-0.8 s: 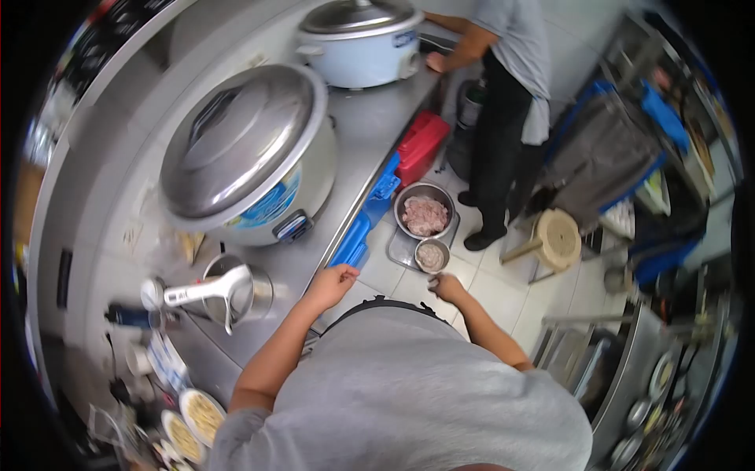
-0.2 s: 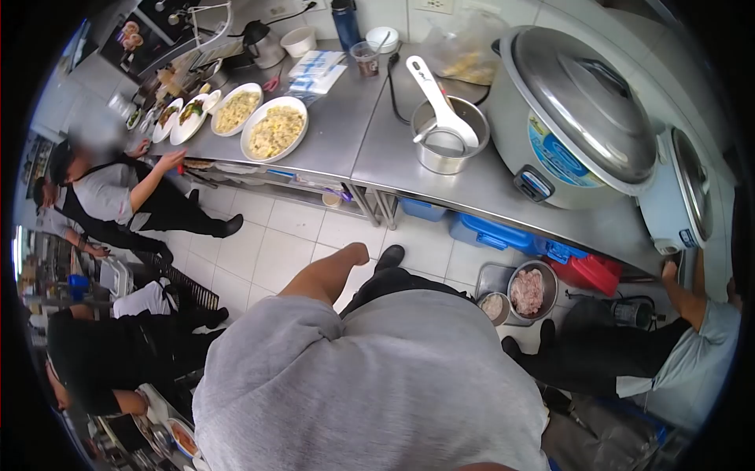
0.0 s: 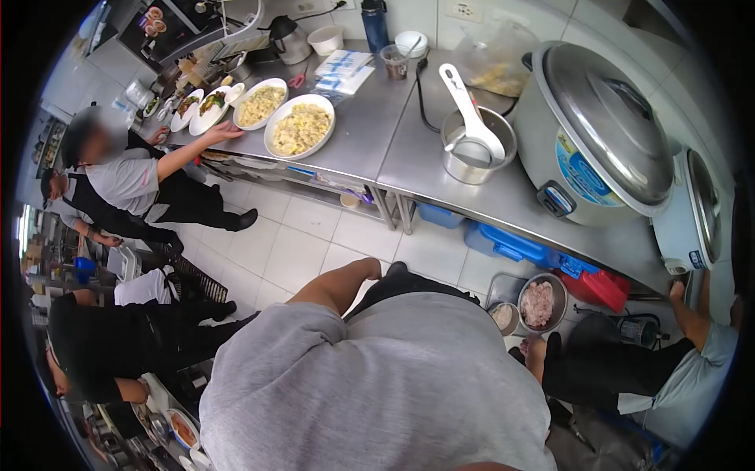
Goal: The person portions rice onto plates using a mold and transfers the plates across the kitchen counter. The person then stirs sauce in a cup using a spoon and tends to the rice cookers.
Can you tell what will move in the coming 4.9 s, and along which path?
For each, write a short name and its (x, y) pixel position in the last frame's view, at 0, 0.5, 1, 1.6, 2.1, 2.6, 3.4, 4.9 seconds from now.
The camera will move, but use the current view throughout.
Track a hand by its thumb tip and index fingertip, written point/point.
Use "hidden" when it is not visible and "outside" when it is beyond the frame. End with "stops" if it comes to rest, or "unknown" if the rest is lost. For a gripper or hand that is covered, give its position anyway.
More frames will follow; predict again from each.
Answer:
left hand: (377, 277)/(372, 277) (344, 232)/(344, 230) (278, 129)/(279, 129) (292, 65)/(290, 66) (275, 74)/(274, 75) (312, 44)/(313, 43) (323, 136)/(327, 131) (250, 302)/(253, 304)
right hand: (524, 337)/(522, 339) (464, 300)/(465, 298) (423, 224)/(423, 220) (395, 152)/(399, 136) (395, 151)/(399, 137) (395, 152)/(399, 137) (393, 151)/(397, 137) (212, 172)/(207, 167)

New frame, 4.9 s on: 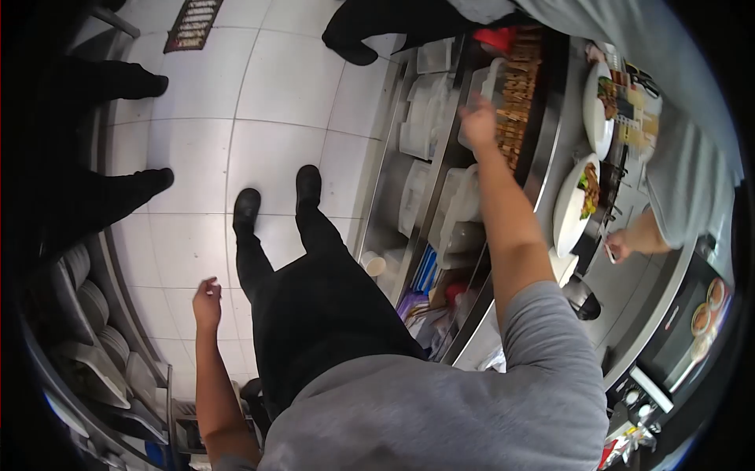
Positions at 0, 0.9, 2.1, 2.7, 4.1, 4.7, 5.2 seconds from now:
white paper cup: (563, 268) (563, 268) (563, 268) (563, 268) (576, 300) (571, 326) (557, 384)
clear round plastic lid: hidden hidden (495, 325) (635, 394) (596, 317) (577, 335) (561, 384)
translucent plastic bin of lids: (458, 214) (465, 198) (438, 221) (438, 221) hidden hidden hidden
left hand: (216, 285)/(213, 278) (273, 278)/(269, 267) (435, 292)/(437, 284) (611, 341)/(601, 328) (564, 281)/(560, 274) (552, 310)/(563, 306) (439, 422)/(442, 424)
right hand: (465, 110)/(477, 96) (440, 208)/(465, 192) (423, 312)/(455, 294) (587, 350)/(621, 346) (560, 287)/(571, 286) (483, 384)/(485, 391) (398, 436)/(397, 436)

